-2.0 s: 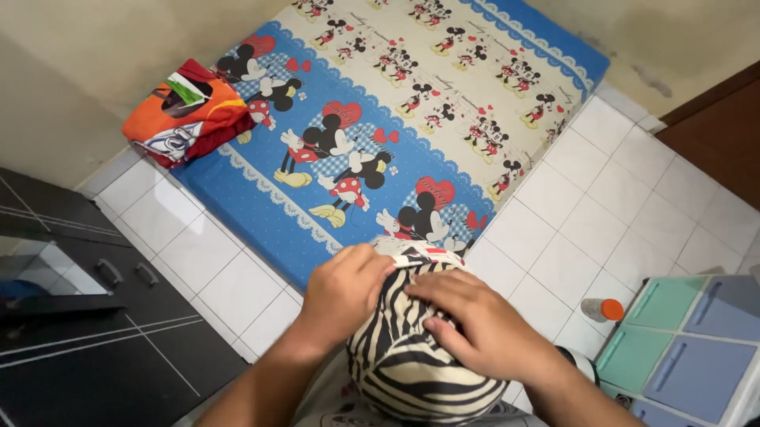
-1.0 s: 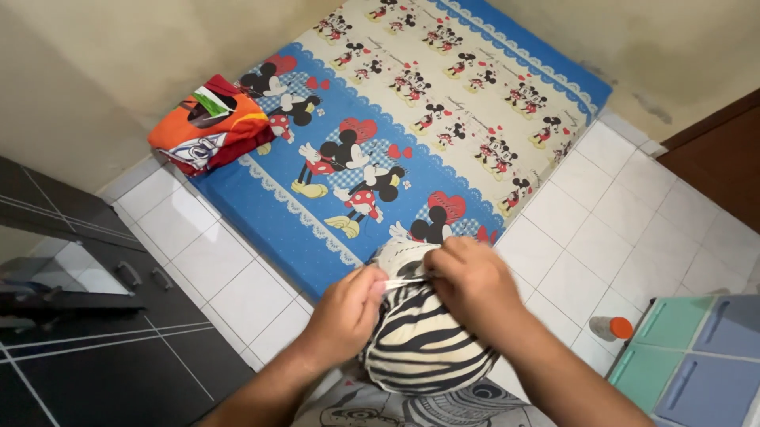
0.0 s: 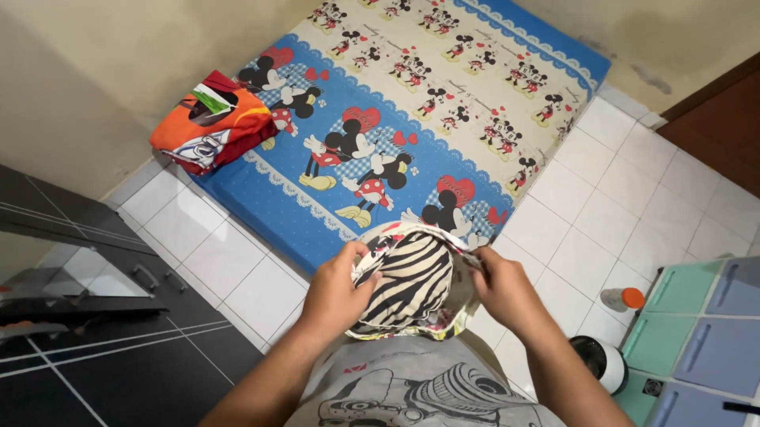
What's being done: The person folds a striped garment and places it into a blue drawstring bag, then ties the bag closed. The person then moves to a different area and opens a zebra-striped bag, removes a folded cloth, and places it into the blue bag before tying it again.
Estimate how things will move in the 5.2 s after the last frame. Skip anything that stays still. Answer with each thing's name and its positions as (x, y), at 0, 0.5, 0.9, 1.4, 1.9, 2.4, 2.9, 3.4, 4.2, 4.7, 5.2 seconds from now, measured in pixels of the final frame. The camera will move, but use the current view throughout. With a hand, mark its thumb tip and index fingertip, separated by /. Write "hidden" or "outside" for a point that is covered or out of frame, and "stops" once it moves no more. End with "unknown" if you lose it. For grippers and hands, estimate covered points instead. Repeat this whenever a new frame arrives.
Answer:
zebra-striped bolster pillow: (406, 282) (406, 298) (431, 309) (475, 274) (521, 297) (546, 315) (531, 317) (506, 314) hidden hidden hidden
blue and cream Mickey Mouse drawstring bolster cover: (410, 255) (407, 271) (416, 281) (473, 260) (507, 277) (531, 298) (515, 298) (500, 303) (476, 279) (480, 276) (479, 282)
left hand: (379, 282)/(367, 260) (381, 270)/(398, 265) (415, 290)/(414, 250) (442, 252)/(439, 245) (492, 297)/(487, 295) (517, 290)/(520, 265) (532, 277)/(541, 283) (507, 259)/(516, 253) (496, 291)/(480, 291) (479, 283)/(480, 282) (400, 272)/(408, 279)
right hand: (474, 275)/(469, 261) (424, 287)/(433, 227) (436, 280)/(420, 259) (483, 237)/(482, 221) (508, 262)/(502, 247) (537, 279)/(530, 280) (527, 299)/(502, 236) (483, 283)/(477, 288) (529, 281)/(516, 289) (534, 255)/(516, 249) (553, 253)/(561, 276)

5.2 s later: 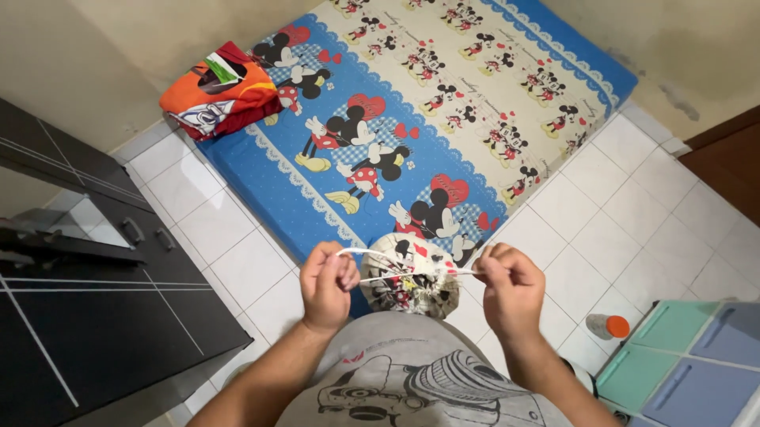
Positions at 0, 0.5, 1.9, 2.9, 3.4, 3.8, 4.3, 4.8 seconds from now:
left hand: (336, 254)/(343, 262) (316, 248)/(325, 240) (410, 265)/(413, 267) (402, 267)/(402, 272) (372, 259)/(380, 264) (368, 263)/(371, 269) (396, 277)/(394, 282) (378, 273)/(381, 277)
right hand: (485, 257)/(490, 281) (497, 277)/(481, 286) (418, 297)/(414, 285) (444, 277)/(454, 269) (480, 271)/(481, 266) (488, 280)/(490, 273) (454, 301)/(453, 286) (454, 288)/(454, 288)

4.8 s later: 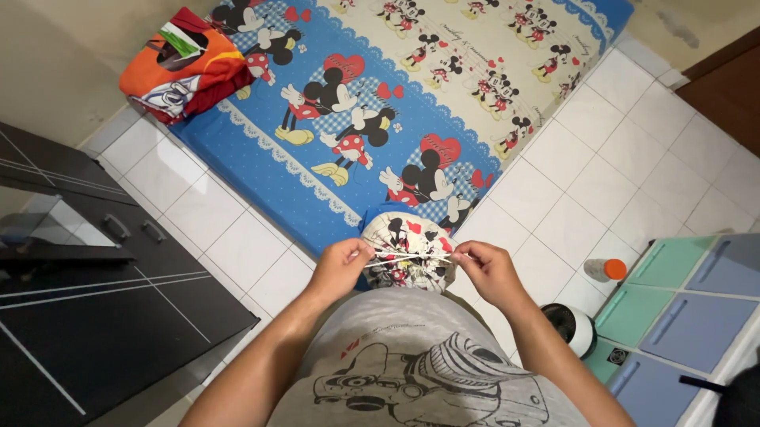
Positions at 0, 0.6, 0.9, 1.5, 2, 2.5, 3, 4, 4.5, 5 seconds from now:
blue and cream Mickey Mouse drawstring bolster cover: (407, 251) (405, 247) (404, 243) (396, 236) (394, 230) (390, 215) (382, 218) (385, 219) (390, 235) (391, 226)
left hand: (372, 250)/(375, 254) (371, 246)/(375, 245) (371, 252)/(375, 250) (354, 236)/(350, 236) (356, 230)/(350, 229) (371, 216)/(368, 220) (326, 214)/(323, 216) (376, 226)/(367, 230) (387, 207)/(394, 186) (376, 210)/(381, 203)
right hand: (451, 257)/(451, 257) (449, 253)/(451, 253) (455, 249)/(466, 259) (454, 246)/(467, 256) (445, 229)/(457, 244) (452, 210)/(475, 238) (476, 214)/(490, 233) (421, 230)/(442, 241) (404, 217)/(412, 221) (431, 204)/(459, 213)

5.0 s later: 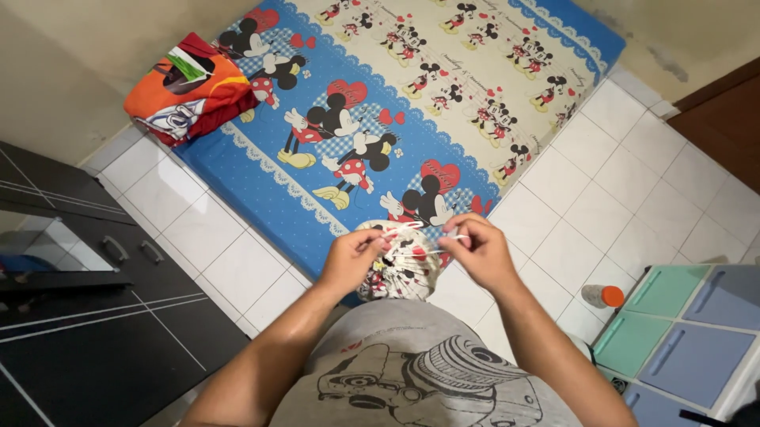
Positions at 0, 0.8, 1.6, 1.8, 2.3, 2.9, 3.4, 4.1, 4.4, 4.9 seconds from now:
blue and cream Mickey Mouse drawstring bolster cover: (398, 261) (396, 266) (404, 278) (404, 285) (405, 292) (405, 295) (408, 292) (408, 291) (409, 287) (408, 284)
left hand: (383, 244)/(388, 236) (390, 251)/(395, 241) (409, 271)/(409, 260) (415, 281)/(416, 273) (416, 299)/(421, 281) (412, 296)/(405, 286) (406, 289)/(398, 285) (409, 292)/(408, 292) (397, 295)/(394, 295) (387, 297)/(386, 296)
right hand: (438, 241)/(466, 251) (419, 264)/(410, 260) (414, 255)/(423, 253) (410, 278)/(414, 272) (420, 286)/(421, 278) (415, 290)/(410, 281) (414, 288)/(412, 287) (416, 290)/(413, 287) (434, 284)/(431, 276) (440, 273)/(439, 272)

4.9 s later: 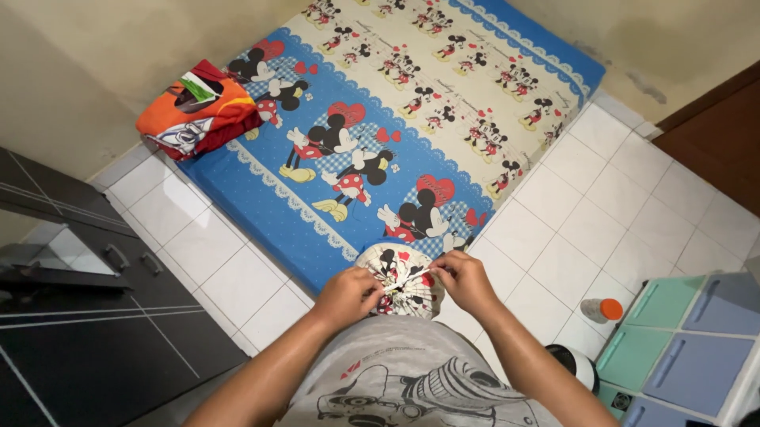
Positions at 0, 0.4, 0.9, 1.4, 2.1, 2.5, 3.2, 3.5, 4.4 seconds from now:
blue and cream Mickey Mouse drawstring bolster cover: (400, 280) (399, 279) (400, 268) stops
left hand: (380, 293)/(379, 293) (390, 283)/(390, 271) (394, 261)/(394, 257) (397, 256)/(398, 254) (396, 256)/(398, 252) (396, 254)/(400, 250) (398, 253)/(400, 249) (396, 250)/(399, 248) (398, 258)/(401, 254)
right hand: (431, 269)/(430, 268) (410, 275)/(408, 270) (406, 283)/(408, 275) (409, 268)/(412, 262) (409, 268)/(407, 258) (412, 265)/(416, 254) (411, 261)/(413, 256) (414, 276)/(411, 267) (414, 269)/(417, 247)

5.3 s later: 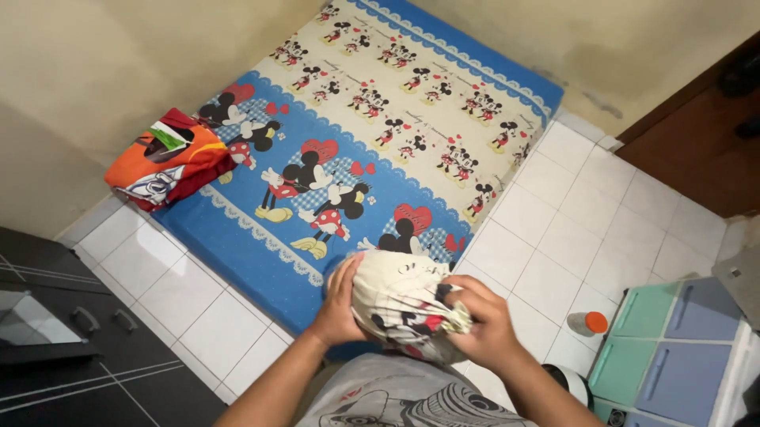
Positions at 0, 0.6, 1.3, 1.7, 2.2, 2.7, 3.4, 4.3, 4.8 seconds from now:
blue and cream Mickey Mouse drawstring bolster cover: (401, 306) (445, 309) (442, 337) (405, 324) (289, 328) (250, 331) (230, 308) (213, 280) (192, 264)
left hand: (387, 340)/(360, 258) (474, 333)/(443, 307) (457, 377)/(434, 326) (341, 341)/(330, 311) (339, 318)/(331, 318) (286, 347)/(285, 323) (226, 311)/(237, 296) (223, 319)/(223, 278) (246, 327)/(246, 325)
right hand: (430, 321)/(444, 307) (490, 378)/(490, 299) (451, 346)/(454, 330) (439, 328)/(441, 313) (357, 396)/(348, 288) (315, 333)/(307, 313) (353, 341)/(339, 287) (340, 327)/(305, 301) (283, 324)/(278, 294)

